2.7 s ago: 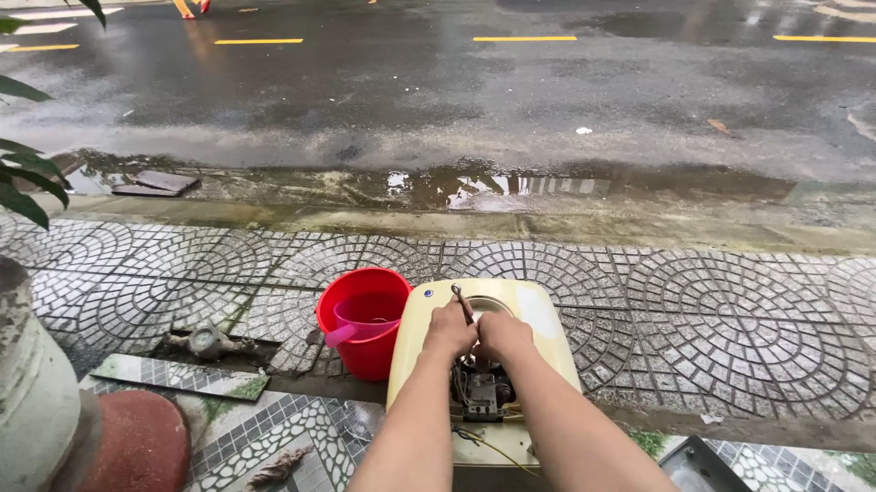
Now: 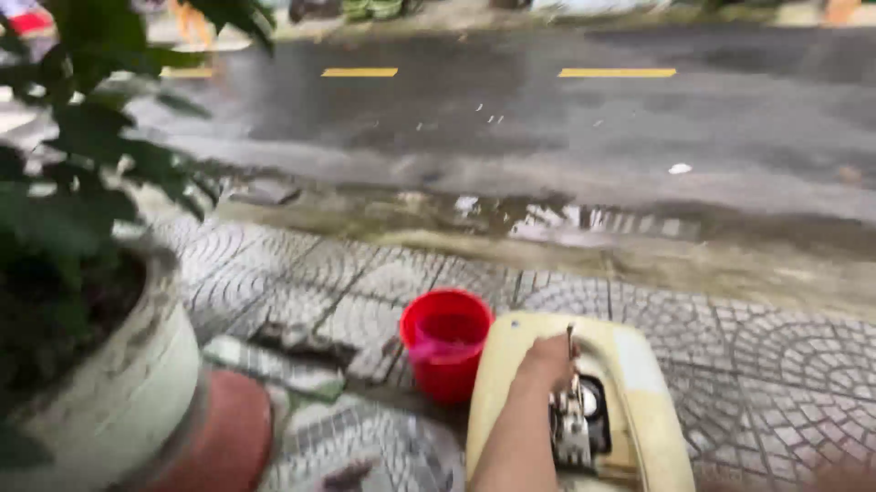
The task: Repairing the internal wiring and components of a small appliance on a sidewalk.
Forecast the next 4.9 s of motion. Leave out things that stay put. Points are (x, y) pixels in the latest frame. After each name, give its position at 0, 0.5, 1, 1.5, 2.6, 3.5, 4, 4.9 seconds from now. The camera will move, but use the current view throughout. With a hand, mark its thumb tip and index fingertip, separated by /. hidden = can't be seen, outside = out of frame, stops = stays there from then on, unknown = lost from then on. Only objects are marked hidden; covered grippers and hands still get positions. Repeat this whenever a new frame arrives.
small metal wrench: (571, 353) (550, 355) (541, 351) (518, 332) (550, 358) (533, 335) (527, 335) (551, 357)
left hand: (571, 367)/(572, 357) (553, 373)/(556, 362) (546, 368)/(548, 361) (531, 349)/(527, 343) (552, 379)/(553, 372) (552, 349)/(539, 351) (539, 349)/(531, 349) (555, 383)/(556, 377)
right hand: (674, 416)/(592, 310) (562, 405)/(553, 377) (560, 403)/(549, 387) (545, 396)/(545, 392) (554, 410)/(552, 380) (547, 396)/(550, 390) (549, 395)/(544, 389) (553, 408)/(548, 391)

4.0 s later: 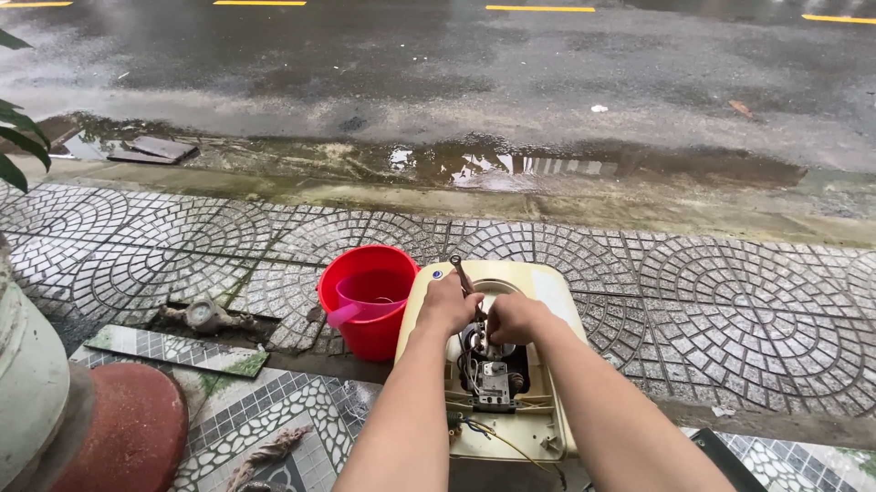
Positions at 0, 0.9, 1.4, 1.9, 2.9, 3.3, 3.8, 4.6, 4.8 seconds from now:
small metal wrench: (465, 283) (492, 303) (466, 301) (470, 307) (471, 295) (484, 298) (495, 313) (472, 302) (472, 302)
left hand: (479, 296)/(471, 297) (496, 328)/(498, 322) (477, 313)/(480, 313) (484, 322)/(485, 316) (484, 316)/(482, 314) (490, 321)/(490, 312) (494, 327)/(489, 315) (486, 324)/(484, 317) (486, 326)/(484, 318)
right hand: (493, 340)/(488, 335) (497, 352)/(492, 336) (485, 342)/(491, 332) (495, 342)/(490, 341) (506, 322)/(502, 323) (495, 349)/(496, 333) (489, 345)/(495, 335) (488, 352)/(491, 330) (495, 340)/(495, 330)

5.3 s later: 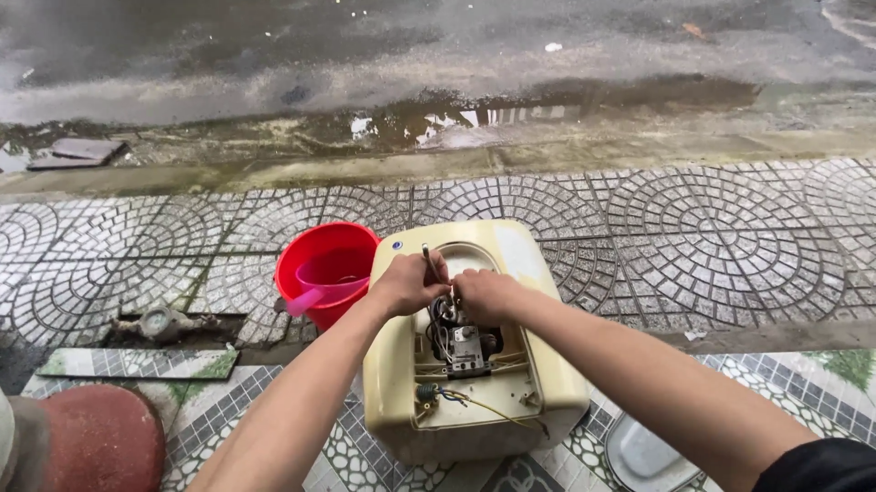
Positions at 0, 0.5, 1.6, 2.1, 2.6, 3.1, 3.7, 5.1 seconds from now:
small metal wrench: (434, 269) (447, 270) (431, 258) (443, 268) (453, 269) (464, 278) (425, 251) (445, 262)
left hand: (450, 292)/(448, 283) (462, 290)/(460, 282) (451, 279)/(447, 273) (458, 289)/(456, 279) (459, 291)/(457, 282) (468, 290)/(460, 277) (443, 267)/(436, 260) (458, 288)/(453, 278)
right hand: (467, 303)/(464, 297) (475, 310)/(465, 294) (461, 306)/(463, 294) (476, 318)/(463, 290) (473, 322)/(468, 292) (465, 317)/(471, 298) (463, 301)/(463, 289) (472, 311)/(463, 291)

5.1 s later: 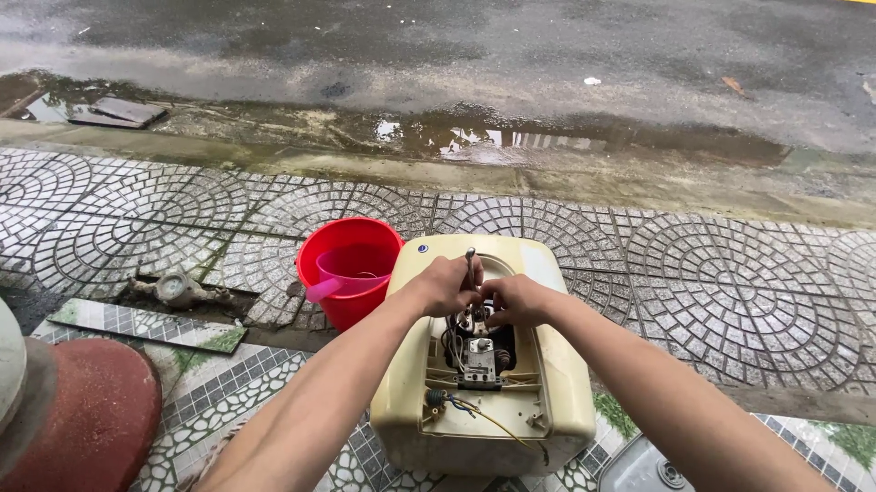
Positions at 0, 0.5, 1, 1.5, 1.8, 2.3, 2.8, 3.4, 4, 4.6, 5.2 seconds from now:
small metal wrench: (471, 272) (484, 283) (464, 260) (463, 267) (468, 276) (481, 278) (481, 277) (468, 266) (465, 272) (477, 276) (394, 318)
left hand: (480, 299)/(476, 288) (492, 304)/(486, 286) (482, 284)/(474, 274) (478, 292)/(474, 282) (478, 299)/(478, 289) (486, 305)/(480, 288) (486, 302)/(476, 282) (481, 293)/(475, 284) (478, 299)/(477, 290) (486, 301)/(478, 291) (409, 320)/(401, 320)
right hand: (489, 324)/(482, 303) (485, 325)/(485, 304) (473, 319)/(484, 310) (480, 317)/(479, 309) (486, 322)/(480, 307) (485, 329)/(483, 308) (483, 334)/(490, 309) (471, 322)/(479, 316) (481, 320)/(477, 305) (481, 324)/(482, 308) (483, 359)/(478, 315)

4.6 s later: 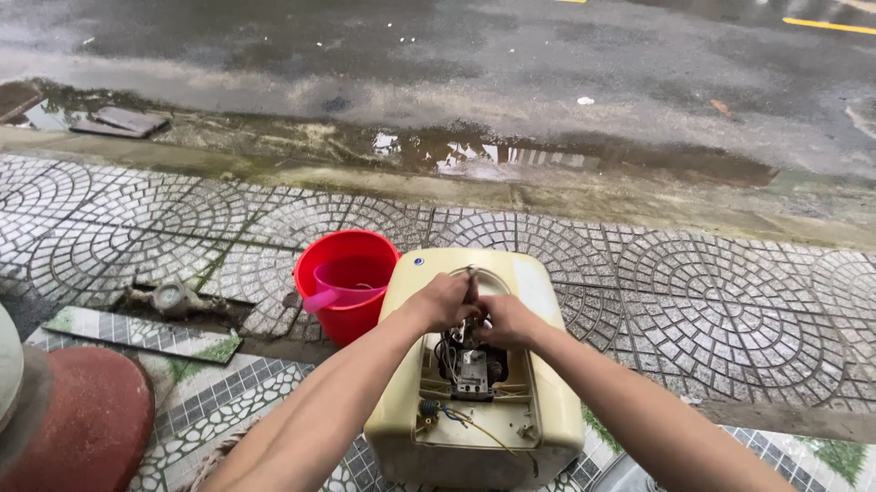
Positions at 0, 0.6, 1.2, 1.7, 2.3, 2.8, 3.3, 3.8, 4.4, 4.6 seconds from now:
small metal wrench: (471, 290) (390, 329) (410, 344) (421, 331) (418, 330) (416, 328) (413, 329) (414, 334) (413, 332) (413, 315)
left hand: (479, 314)/(472, 304) (405, 332)/(397, 332) (432, 342)/(425, 349) (445, 338)/(431, 339) (444, 339)/(430, 338) (443, 339)/(430, 338) (442, 339)/(429, 341) (442, 345)/(431, 346) (438, 340)/(428, 342) (438, 328)/(428, 328)
right hand: (474, 337)/(476, 321) (476, 370)/(472, 328) (490, 369)/(497, 322) (477, 350)/(484, 329) (469, 335)/(472, 332) (465, 340)/(469, 333) (461, 344)/(462, 334) (467, 341)/(468, 322) (470, 334)/(469, 322) (471, 333)/(469, 322)

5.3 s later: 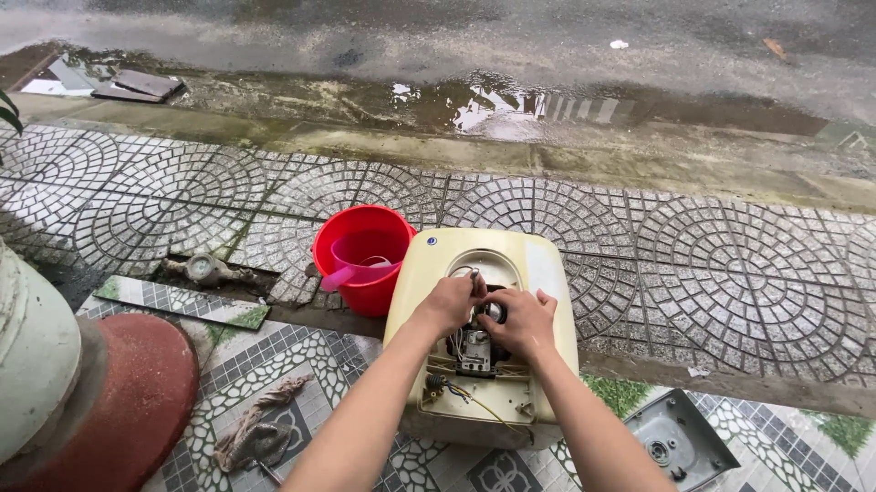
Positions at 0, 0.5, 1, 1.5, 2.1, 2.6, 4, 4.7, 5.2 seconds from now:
small metal wrench: (474, 290) (431, 285) (422, 300) (439, 300) (480, 291) (477, 288) (430, 290) stops
left hand: (485, 301)/(478, 297) (452, 285)/(447, 287) (439, 296)/(433, 298) (457, 304)/(456, 302) (483, 300)/(479, 295) (488, 296)/(479, 291) (450, 288)/(444, 290) stops

